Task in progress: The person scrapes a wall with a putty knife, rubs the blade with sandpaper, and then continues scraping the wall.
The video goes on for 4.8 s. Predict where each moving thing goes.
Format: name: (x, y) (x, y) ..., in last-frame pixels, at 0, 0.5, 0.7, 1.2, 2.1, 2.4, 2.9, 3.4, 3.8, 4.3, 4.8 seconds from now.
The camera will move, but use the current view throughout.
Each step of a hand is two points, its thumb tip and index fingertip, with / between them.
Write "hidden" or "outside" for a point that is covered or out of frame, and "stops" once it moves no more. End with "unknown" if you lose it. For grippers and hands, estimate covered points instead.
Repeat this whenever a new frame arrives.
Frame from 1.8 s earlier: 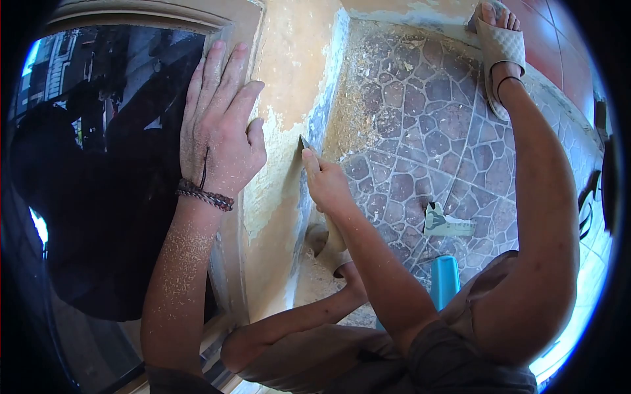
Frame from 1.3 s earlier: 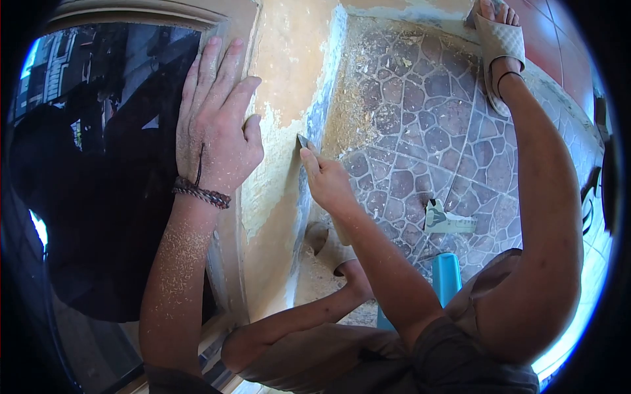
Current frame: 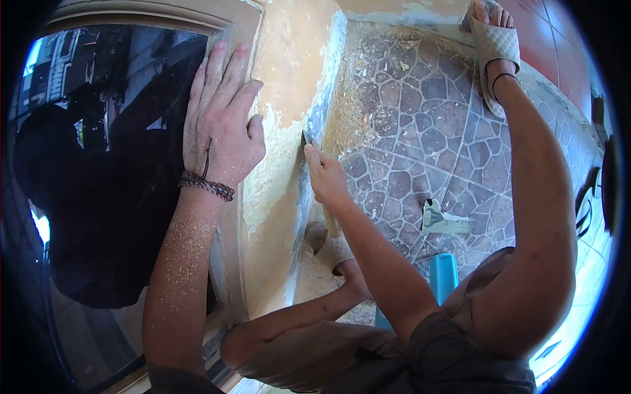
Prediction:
putty knife with cream handle: (319, 180) (317, 174) (317, 181) (317, 188) (310, 173) (308, 174) (299, 199) (299, 154) (296, 168) (290, 184) (290, 178)
right hand: (308, 148)/(307, 161) (305, 141)/(309, 150) (305, 144)/(308, 153) (304, 156)/(309, 159) (295, 145)/(303, 140) (290, 145)/(299, 141) (280, 165)/(288, 157) (276, 127)/(290, 121) (282, 134)/(291, 132) (280, 140)/(282, 161) (281, 135)/(282, 155)

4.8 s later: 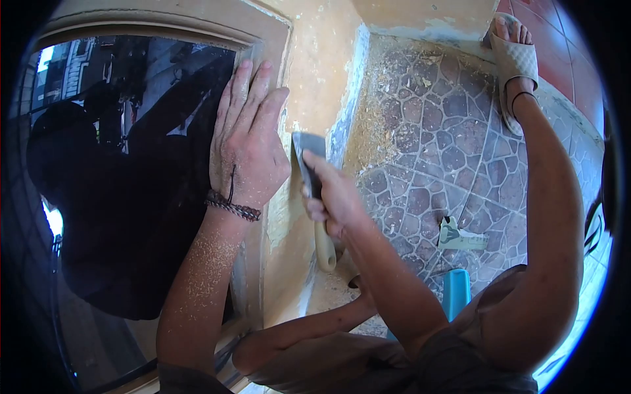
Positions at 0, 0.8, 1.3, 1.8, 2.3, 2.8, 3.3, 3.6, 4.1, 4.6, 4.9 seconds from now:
putty knife with cream handle: (315, 196) (312, 195) (313, 188) (308, 207) (312, 183) (309, 201) (312, 181) (308, 191) (304, 181) (305, 206) (305, 214)
right hand: (308, 154)/(308, 174) (307, 154)/(304, 175) (309, 142)/(304, 164) (302, 160)/(298, 184) (309, 141)/(303, 166) (302, 151)/(298, 177) (307, 130)/(300, 159) (301, 143)/(295, 172) (304, 129)/(296, 157) (300, 152)/(293, 180) (299, 159)/(293, 188)

